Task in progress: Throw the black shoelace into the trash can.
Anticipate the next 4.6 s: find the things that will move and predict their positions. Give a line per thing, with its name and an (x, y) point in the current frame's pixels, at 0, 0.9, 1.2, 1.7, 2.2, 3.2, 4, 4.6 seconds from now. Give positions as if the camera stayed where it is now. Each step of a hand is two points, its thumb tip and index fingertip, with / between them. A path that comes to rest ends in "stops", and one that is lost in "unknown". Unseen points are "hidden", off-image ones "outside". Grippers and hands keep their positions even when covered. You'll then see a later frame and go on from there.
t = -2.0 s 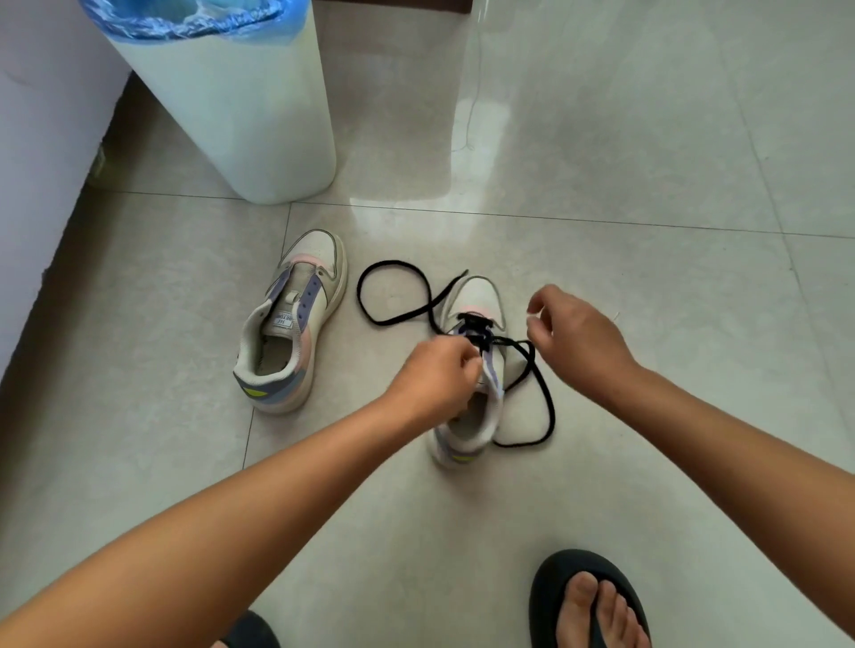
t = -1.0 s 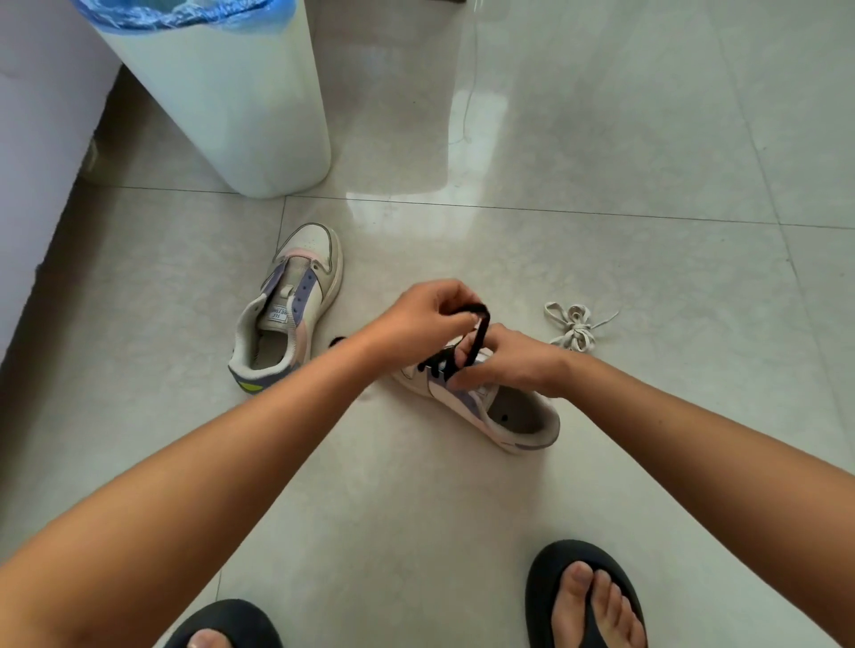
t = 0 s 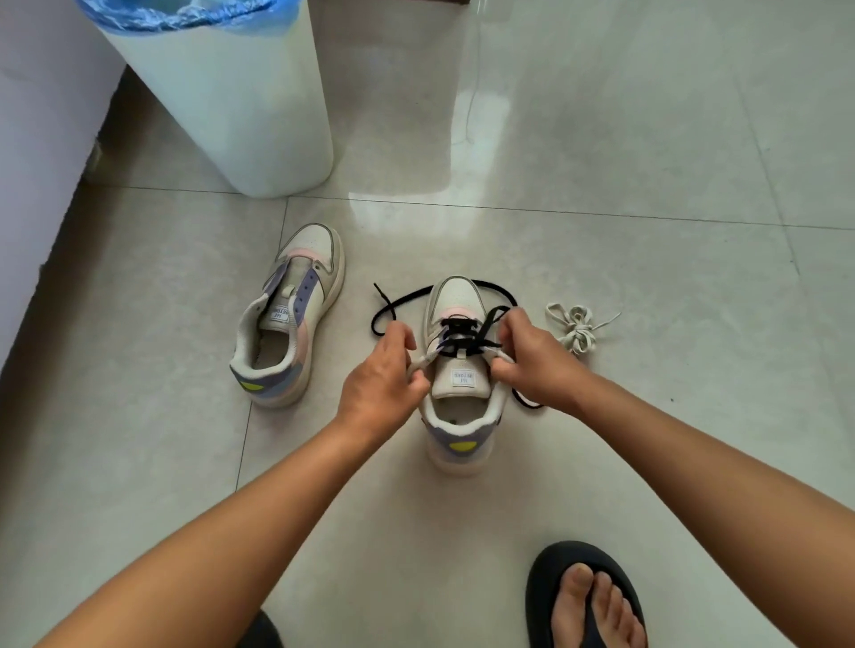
white and purple sneaker: (461, 374) (467, 386) (475, 390) (472, 400) (460, 401) (462, 393) (481, 375) (472, 369)
black shoelace: (464, 334) (468, 339) (470, 343) (479, 349) (463, 356) (467, 358) (509, 348) (520, 344)
left hand: (422, 364)/(411, 340) (448, 386)/(461, 365) (456, 406)/(464, 369) (472, 362)/(468, 369) (417, 333)/(426, 366) (423, 378)/(421, 381) (508, 337)/(487, 325) (479, 351)/(452, 312)
right hand: (494, 359)/(504, 340) (496, 380)/(481, 354) (498, 386)/(487, 365) (475, 375)/(478, 381) (517, 334)/(509, 355) (517, 378)/(518, 370) (510, 341)/(506, 343) (563, 310)/(548, 335)

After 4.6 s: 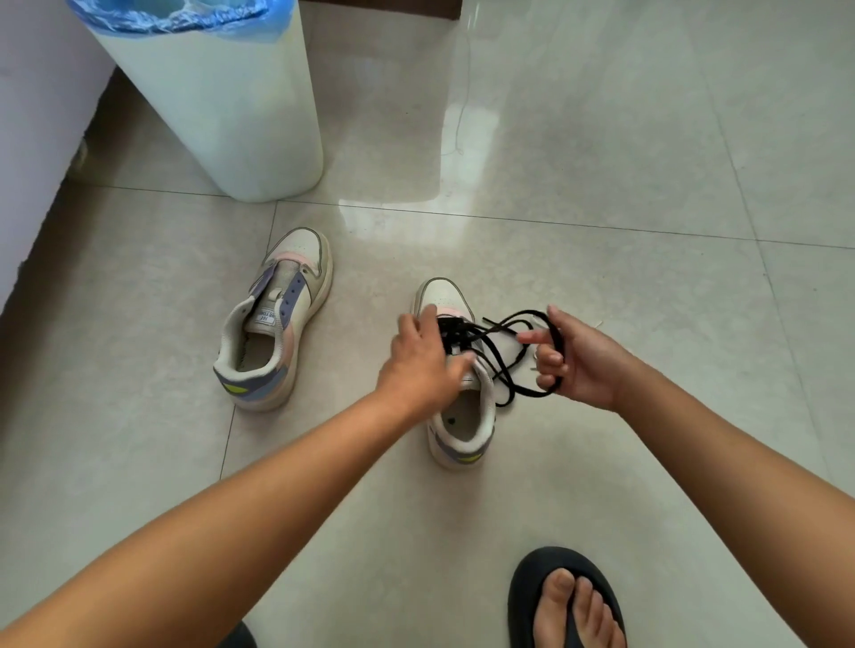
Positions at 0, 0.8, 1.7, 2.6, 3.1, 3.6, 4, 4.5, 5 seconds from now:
white and purple sneaker: (454, 371) (469, 373) (452, 377) (472, 378) stops
black shoelace: (501, 347) (530, 332) (466, 334) (461, 328) (458, 330) (458, 335) (455, 335) (441, 333) (465, 339)
left hand: (461, 354)/(435, 315) (434, 399)/(463, 328) (445, 343)/(427, 336) (360, 260)/(377, 271) (355, 266)/(333, 212) (379, 269)/(374, 270) (405, 297)/(406, 327) (259, 171)/(257, 211) (464, 363)/(444, 350)
right hand: (543, 315)/(528, 338) (660, 250)/(661, 258) (455, 376)/(469, 355) (496, 363)/(494, 342) (498, 364)/(493, 341) (496, 364)/(490, 343) (494, 366)/(489, 344) (498, 368)/(492, 344) (485, 370)/(495, 336)

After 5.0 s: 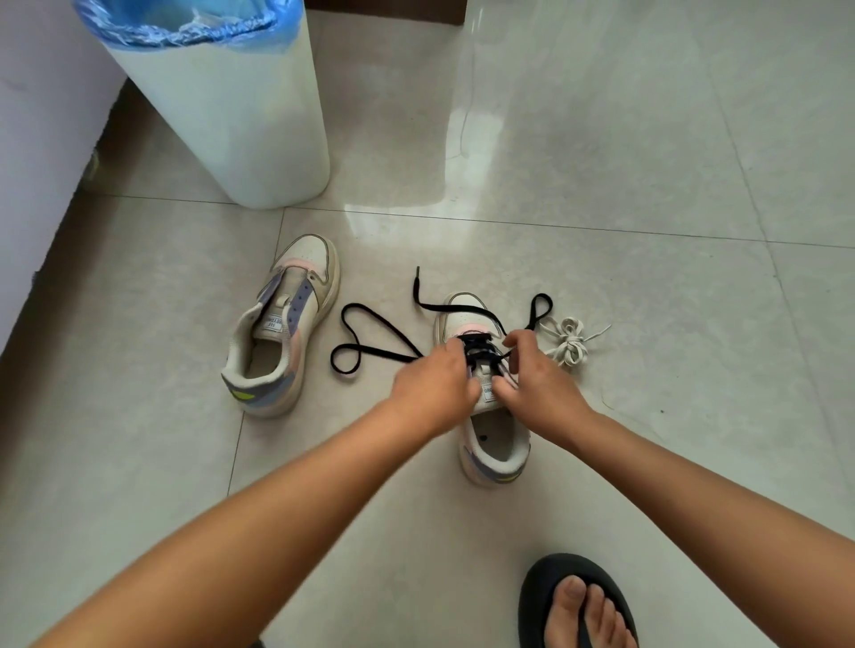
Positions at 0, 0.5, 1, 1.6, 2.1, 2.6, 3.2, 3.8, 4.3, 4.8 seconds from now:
white and purple sneaker: (484, 387) (487, 386) (484, 387) (476, 383) (474, 384) (472, 376) (471, 375) (470, 370) (468, 361) (463, 368)
black shoelace: (474, 343) (475, 341) (477, 342) (474, 337) (471, 339) (470, 330) (469, 330) (466, 322) (450, 319) (461, 325)
left hand: (474, 368)/(454, 355) (476, 357)/(463, 361) (468, 348)/(461, 360) (462, 356)/(453, 348) (454, 350)/(448, 358) (453, 338)/(451, 357) (446, 334)/(441, 346) (448, 331)/(440, 350) (455, 366)/(432, 357) (437, 373)/(425, 364)
right hand: (495, 375)/(504, 341) (495, 356)/(500, 361) (502, 346)/(502, 353) (501, 356)/(501, 351) (498, 356)/(506, 361) (488, 342)/(492, 358) (498, 336)/(504, 349) (491, 327)/(494, 338) (486, 328)/(495, 340) (553, 290)/(553, 298)

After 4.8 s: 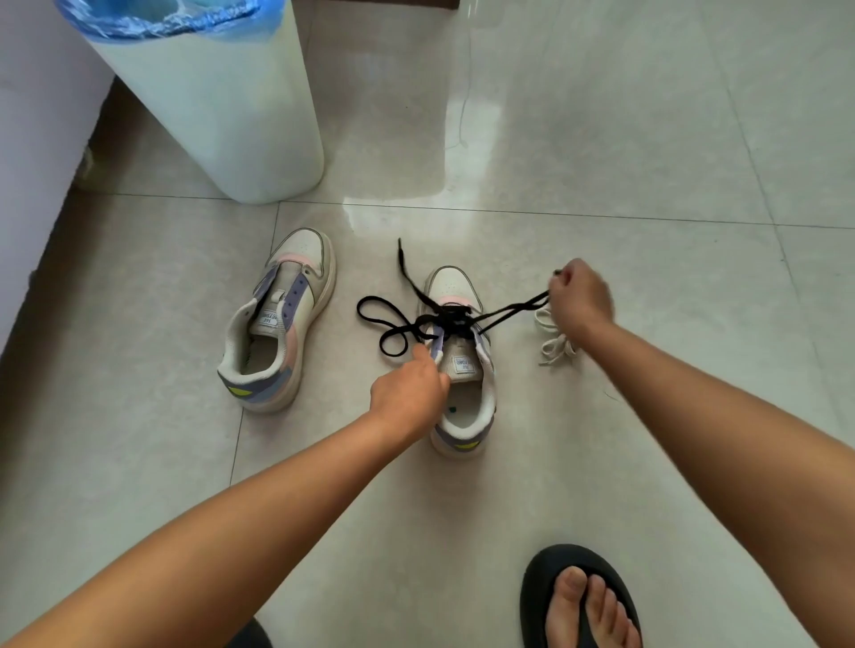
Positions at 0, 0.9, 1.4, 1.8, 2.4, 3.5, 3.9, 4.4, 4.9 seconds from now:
white and purple sneaker: (458, 361) (439, 370) (440, 370) (477, 371) (479, 376) (488, 370) (486, 370) (489, 368) (474, 377)
black shoelace: (457, 317) (463, 311) (446, 317) (460, 325) (467, 330) stops
left hand: (432, 366)/(420, 357) (412, 374)/(401, 368) (420, 331)/(415, 349) (382, 323)/(374, 316) (372, 341)/(371, 341) (342, 386)/(355, 373) (427, 389)/(424, 367) (371, 387)/(378, 380) (455, 347)/(446, 322)
right hand: (550, 280)/(550, 288) (618, 240)/(606, 256) (448, 368)/(462, 348) (506, 352)/(510, 332) (505, 360)/(512, 344) (517, 353)/(524, 342) (510, 358)/(517, 344) (516, 352)/(521, 340) (481, 346)/(490, 331)

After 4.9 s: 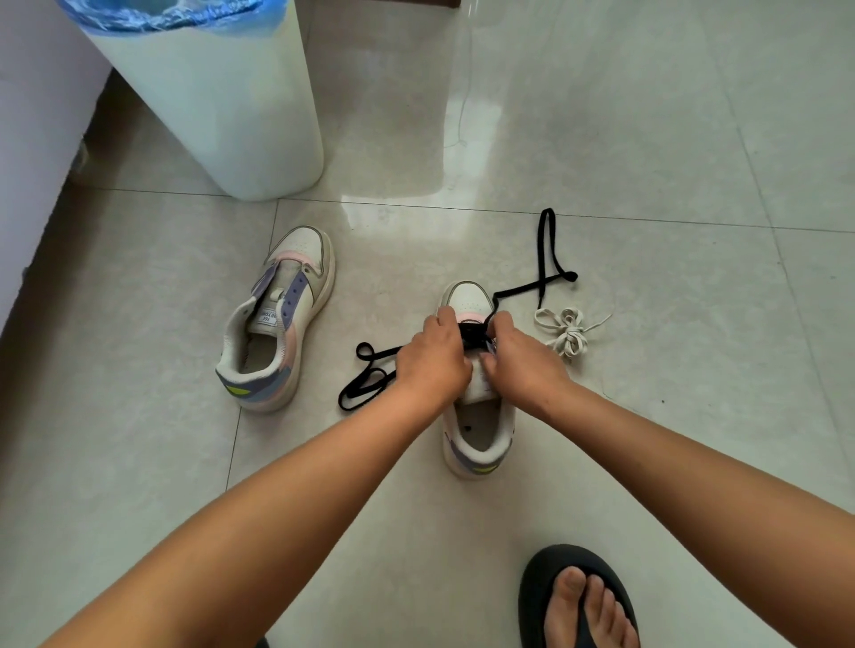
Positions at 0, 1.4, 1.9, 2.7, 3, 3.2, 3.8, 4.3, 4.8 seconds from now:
white and purple sneaker: (476, 378) (475, 383) (457, 399) (454, 357) (466, 357) (470, 356) (462, 353) (465, 351) (462, 341)
black shoelace: (474, 333) (472, 316) (449, 335) (545, 269) (504, 265) (504, 261) (498, 270) (484, 277) (460, 289)
left hand: (457, 347)/(447, 323) (459, 318)/(476, 318) (416, 327)/(440, 312) (406, 365)/(389, 331) (409, 396)/(402, 365) (433, 381)/(421, 380) (437, 374)/(439, 376) (455, 400)/(456, 382) (449, 393)/(419, 343)
right hand: (483, 347)/(491, 332) (471, 340)/(471, 336) (457, 335)/(447, 324) (642, 179)/(642, 164) (499, 278)/(494, 267) (468, 395)/(471, 371) (495, 344)/(498, 341) (469, 369)/(476, 402) (465, 400)/(474, 411)

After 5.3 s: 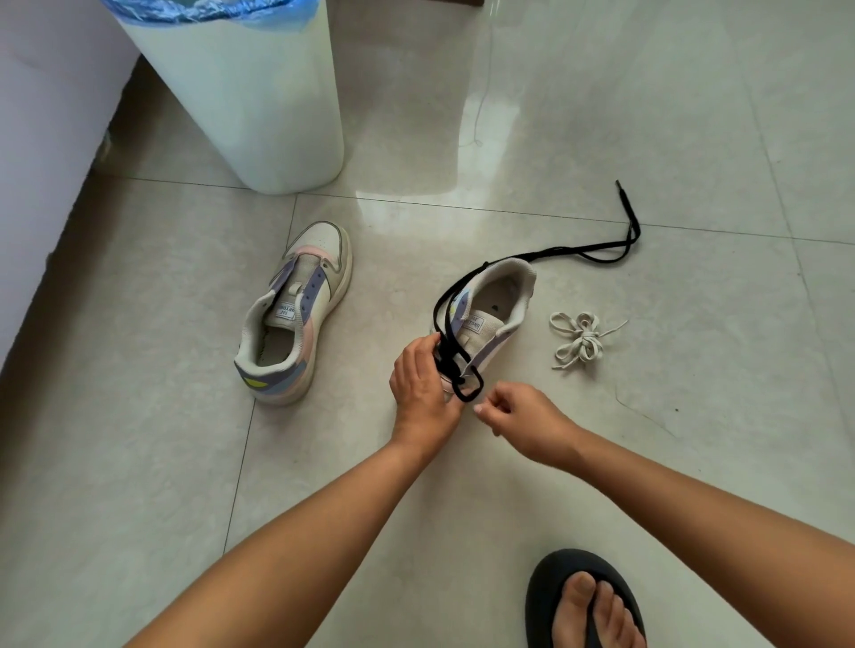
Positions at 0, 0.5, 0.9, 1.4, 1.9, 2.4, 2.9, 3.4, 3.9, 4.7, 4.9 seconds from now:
white and purple sneaker: (476, 337) (474, 332) (474, 332) (472, 331) (473, 332) (475, 331) (477, 338) (475, 351) (476, 353) (484, 353) (484, 353)
black shoelace: (474, 287) (466, 296) (462, 304) (459, 343) (465, 360) (471, 366) (498, 369) (475, 354) (490, 340) (507, 325) (528, 316)
left hand: (467, 381)/(436, 335) (464, 382)/(435, 331) (463, 383)/(436, 332) (464, 386)/(432, 333) (462, 383)/(429, 331) (466, 382)/(430, 329) (470, 391)/(437, 339) (445, 350)/(446, 346) (448, 331)/(446, 317) (478, 366)/(458, 371) (476, 364)/(462, 377)
right hand: (476, 400)/(490, 412) (480, 391)/(490, 404) (466, 359)/(479, 374) (515, 478)/(522, 486) (547, 519)/(562, 521) (501, 402)/(504, 410) (558, 315)/(565, 293) (464, 367)/(471, 350) (493, 361)/(484, 353) (504, 322)/(506, 308) (595, 218)/(609, 204)

